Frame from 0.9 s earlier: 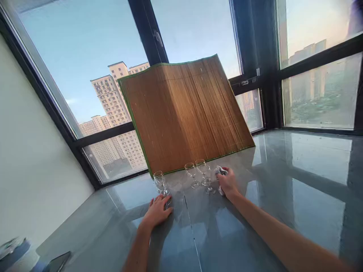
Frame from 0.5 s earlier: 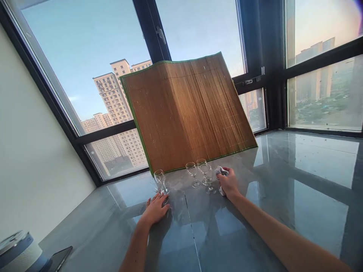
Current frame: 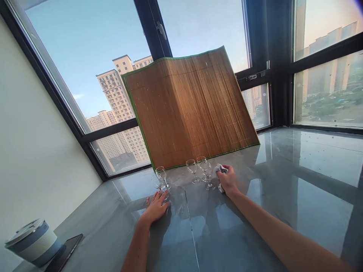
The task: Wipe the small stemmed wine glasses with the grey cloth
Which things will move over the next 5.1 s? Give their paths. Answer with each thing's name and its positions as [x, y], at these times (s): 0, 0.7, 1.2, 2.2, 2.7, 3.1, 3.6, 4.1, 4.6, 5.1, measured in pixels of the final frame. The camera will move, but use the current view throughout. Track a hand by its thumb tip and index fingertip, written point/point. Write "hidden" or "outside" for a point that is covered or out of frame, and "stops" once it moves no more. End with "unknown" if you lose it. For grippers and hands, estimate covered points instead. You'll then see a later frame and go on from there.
grey cloth: [221, 171] [221, 168] [220, 169] [207, 176] [206, 177] [204, 180] [196, 188] stops
small stemmed wine glass: [206, 174] [206, 174] [206, 174] [205, 171] [200, 174] [197, 177] [185, 188] [182, 195] stops
small stemmed wine glass: [192, 170] [192, 170] [192, 167] [189, 167] [187, 167] [186, 170] [178, 177] stops
small stemmed wine glass: [202, 166] [202, 166] [202, 166] [202, 164] [198, 167] [196, 171] [187, 179] stops
left hand: [167, 202]/[166, 191] [205, 186]/[196, 176] [213, 184]/[202, 175] unknown
right hand: [218, 171]/[222, 167] [220, 170]/[222, 165] [220, 170]/[222, 165] [214, 182]/[207, 169] [213, 184]/[202, 174] [211, 187]/[199, 174] [202, 197]/[190, 180] [201, 199]/[190, 183] stops

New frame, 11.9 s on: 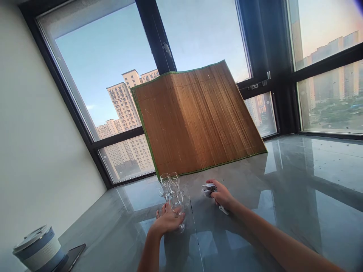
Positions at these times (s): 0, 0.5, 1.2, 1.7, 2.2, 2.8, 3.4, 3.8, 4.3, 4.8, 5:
grey cloth: [209, 189] [211, 187] [214, 184] [201, 177] [199, 183] [196, 181] [196, 179] [199, 188] [196, 186] [194, 188] [195, 184]
small stemmed wine glass: [176, 211] [175, 206] [193, 208] [191, 207] [192, 203] [187, 192] [187, 189] [189, 188] [186, 186] [187, 183] [190, 183]
left hand: [185, 214]/[183, 209] [170, 210]/[171, 213] [195, 202]/[197, 210] [194, 202]/[195, 209] [196, 202]/[196, 210] [188, 197]/[192, 202] [188, 198]/[192, 200] [193, 199]/[195, 209] [191, 200]/[193, 198] [190, 197]/[191, 193] [191, 196]/[193, 193]
right hand: [212, 195]/[206, 184] [213, 194]/[208, 183] [217, 189]/[212, 177] [203, 179]/[202, 170] [201, 187]/[199, 177] [199, 186]/[196, 174] [199, 184]/[198, 170] [196, 187]/[201, 173] [195, 186]/[199, 174] [192, 190]/[193, 174] [195, 188]/[195, 173]

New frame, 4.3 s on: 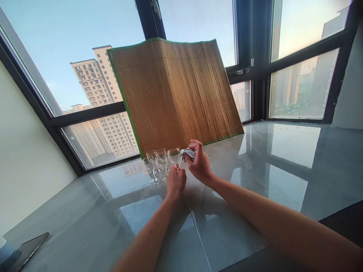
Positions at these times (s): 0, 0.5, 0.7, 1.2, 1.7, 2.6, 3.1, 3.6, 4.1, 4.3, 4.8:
grey cloth: [188, 154] [186, 154] [187, 151] [187, 154] [192, 152] [194, 152] [191, 160] [187, 160] [186, 161] stops
small stemmed wine glass: [175, 159] [177, 157] [179, 157] [183, 160] [189, 167] [188, 165] [184, 158] [181, 158] [175, 158] stops
right hand: [186, 155]/[191, 142] [183, 157]/[186, 140] [186, 156]/[188, 139] [187, 157]/[186, 143] [193, 153]/[193, 145] [196, 152]/[196, 146] [190, 157]/[190, 153] [190, 159]/[189, 153] [188, 163]/[186, 154] [185, 166]/[184, 154] [186, 166]/[184, 154]

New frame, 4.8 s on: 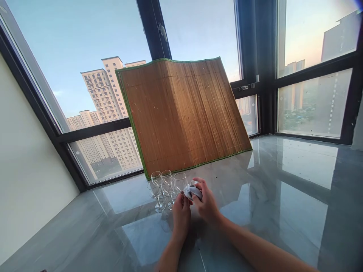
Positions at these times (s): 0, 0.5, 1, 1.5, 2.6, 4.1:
grey cloth: [193, 191] [193, 194] [194, 189] [187, 184] [199, 174] [201, 175]
small stemmed wine glass: [180, 184] [180, 184] [185, 185] hidden [191, 186] [195, 185]
right hand: [194, 196]/[192, 181] [193, 199]/[193, 183] [196, 198]/[196, 179] [192, 195]/[184, 179] [204, 181]/[204, 173] [200, 178]/[202, 169]

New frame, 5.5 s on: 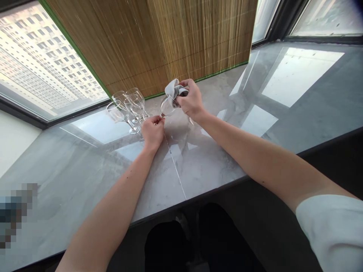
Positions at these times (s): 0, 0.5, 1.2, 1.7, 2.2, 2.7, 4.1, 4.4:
grey cloth: [175, 92] [174, 98] [170, 88] [170, 96] [173, 92] [165, 93] [177, 104] [168, 114]
small stemmed wine glass: [167, 107] [155, 99] [169, 105] [160, 107] [157, 109] [165, 110] [156, 103] [157, 104]
left hand: [163, 118]/[165, 123] [161, 111]/[160, 125] [164, 118]/[166, 127] [159, 116]/[164, 120] [157, 116]/[162, 122] [162, 119]/[166, 122] [157, 112]/[161, 124] [158, 115]/[157, 109]
right hand: [175, 93]/[179, 86] [172, 96]/[177, 89] [177, 95]/[170, 79] [176, 100]/[173, 91] [175, 88]/[179, 78] [172, 97]/[169, 82] [176, 96]/[174, 97] [168, 109]/[165, 102]

